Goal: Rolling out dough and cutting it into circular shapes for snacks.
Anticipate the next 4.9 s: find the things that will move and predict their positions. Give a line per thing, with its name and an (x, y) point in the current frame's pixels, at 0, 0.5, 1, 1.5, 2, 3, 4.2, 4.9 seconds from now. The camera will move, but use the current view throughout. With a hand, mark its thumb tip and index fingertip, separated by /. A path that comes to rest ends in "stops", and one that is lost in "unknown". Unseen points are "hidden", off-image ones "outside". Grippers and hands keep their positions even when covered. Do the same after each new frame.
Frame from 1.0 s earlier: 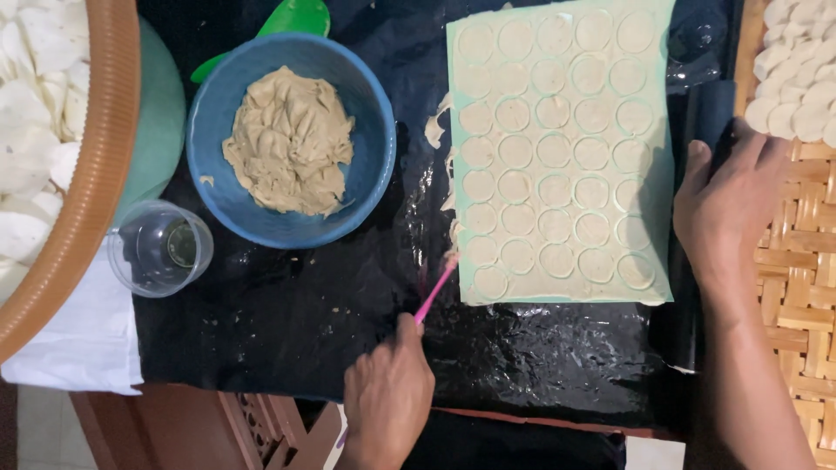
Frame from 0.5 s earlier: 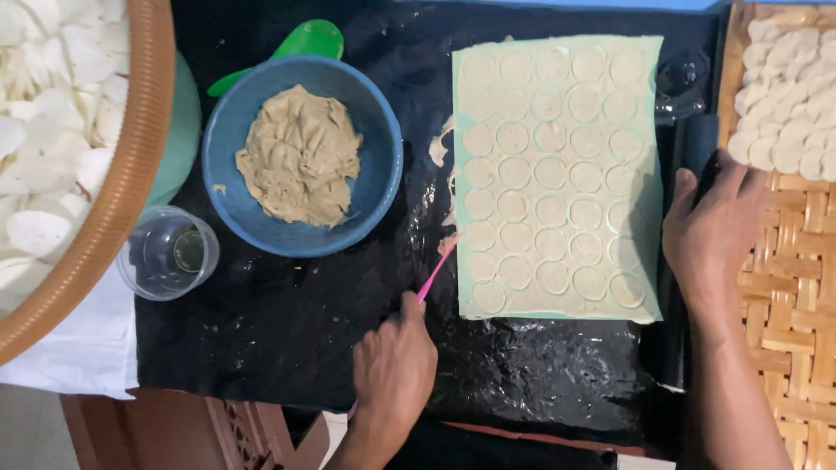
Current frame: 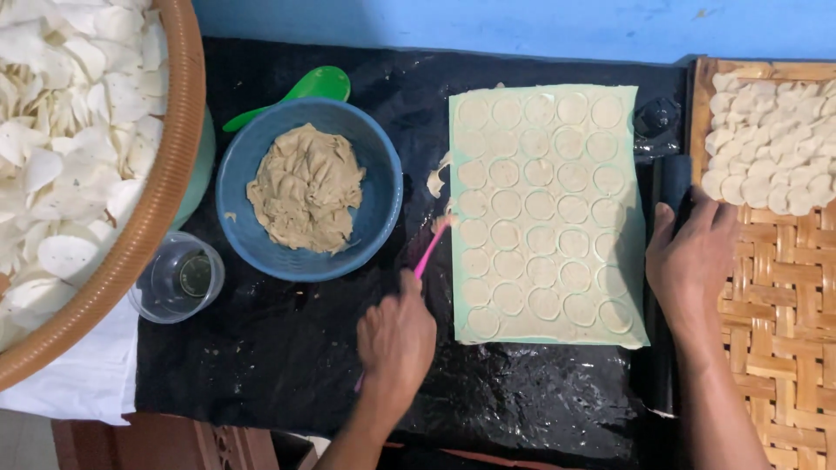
pink spatula: (421, 268) (418, 224) (429, 232) (440, 238) (334, 227) (414, 189) stops
green circle mold sheet with dough: (546, 217) (546, 217) (546, 217) (546, 217) (546, 217) (549, 216) (542, 232) (552, 246)
black rolling pin: (667, 285) (667, 285) (667, 285) (667, 285) (667, 285) (668, 288) (668, 247) (678, 244)
small dough scrap: (436, 180) (440, 164) (435, 166) (443, 156) hidden hidden hidden hidden
left hand: (417, 291)/(406, 289) (417, 247)/(410, 247) (430, 236)/(443, 253) (439, 243)/(452, 278) (353, 285)/(312, 230) (465, 147)/(450, 127) (454, 197)/(460, 184) (496, 277)/(491, 284)
right hand: (662, 210)/(696, 194) (662, 208)/(695, 196) (660, 209)/(696, 192) (661, 201)/(698, 180) (664, 209)/(706, 189) (660, 205)/(706, 182) (667, 114)/(703, 67) (689, 98)/(710, 83)

